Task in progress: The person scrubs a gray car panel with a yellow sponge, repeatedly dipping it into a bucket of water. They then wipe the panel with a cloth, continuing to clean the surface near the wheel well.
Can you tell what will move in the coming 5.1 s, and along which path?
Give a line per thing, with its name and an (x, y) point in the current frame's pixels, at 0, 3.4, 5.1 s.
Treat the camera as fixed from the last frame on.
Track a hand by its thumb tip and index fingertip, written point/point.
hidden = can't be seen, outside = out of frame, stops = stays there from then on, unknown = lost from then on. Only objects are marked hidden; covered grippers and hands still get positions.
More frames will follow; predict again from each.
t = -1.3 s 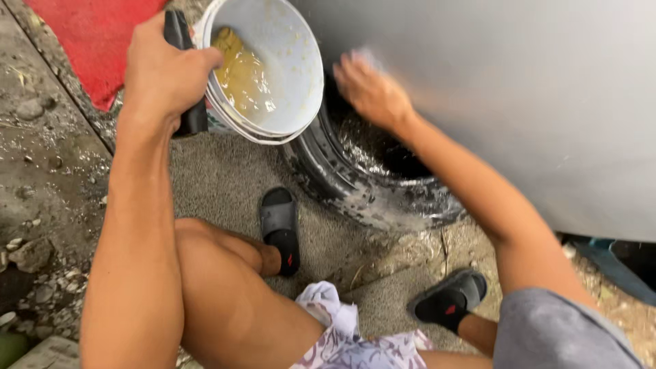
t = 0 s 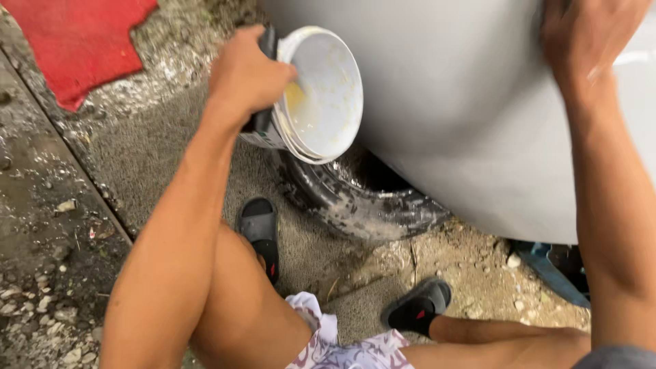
white plastic bucket: (308, 95) (216, 101) (209, 113)
black sanding block: (263, 80) (188, 92) (201, 81)
left hand: (289, 74)/(273, 44) (191, 84)/(170, 53) (207, 97)/(186, 75)
right hand: (564, 12)/outside (306, 26)/(299, 15) outside

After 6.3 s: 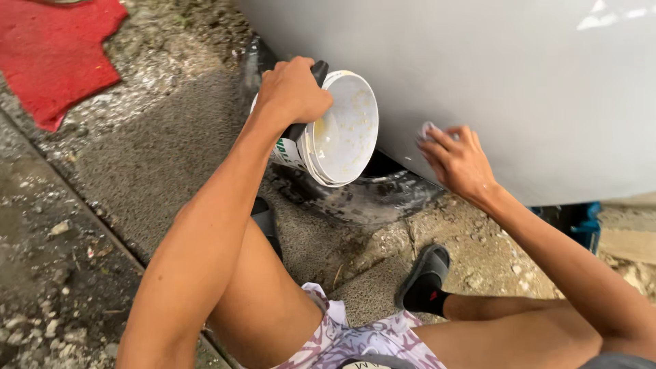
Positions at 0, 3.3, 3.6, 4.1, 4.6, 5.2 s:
white plastic bucket: (328, 129) (240, 125) (234, 122) (231, 108) (269, 125) (321, 140)
small gray cloth: (428, 133) (414, 120) (449, 181) hidden hidden (290, 147)
black sanding block: (308, 98) (164, 113) (160, 111) (161, 86) (209, 106) (274, 115)
left hand: (319, 96)/(309, 65) (196, 99)/(182, 83) (205, 91)/(191, 74) (201, 85)/(184, 65) (239, 104)/(222, 92) (302, 116)/(290, 82)
right hand: (428, 162)/(417, 149) (392, 137)/(378, 131) (450, 195)/(426, 192) (626, 198)/(613, 158) unknown

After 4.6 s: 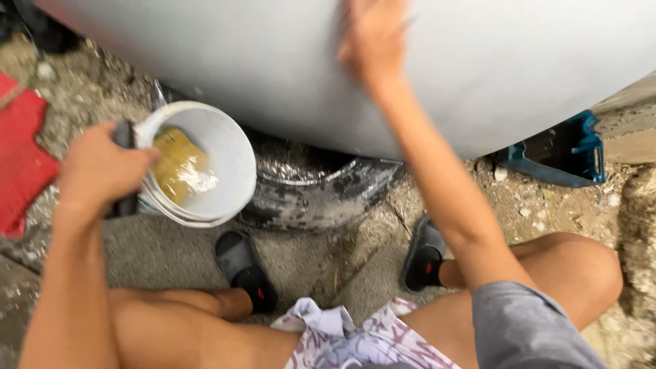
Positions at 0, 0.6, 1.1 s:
white plastic bucket: (195, 164) (252, 159) (256, 153)
small gray cloth: hidden (241, 172) (279, 134)
black sanding block: (123, 169) (192, 153) (222, 130)
left hand: (153, 156)/(134, 151) (219, 145)/(199, 115) (235, 125)/(215, 99)

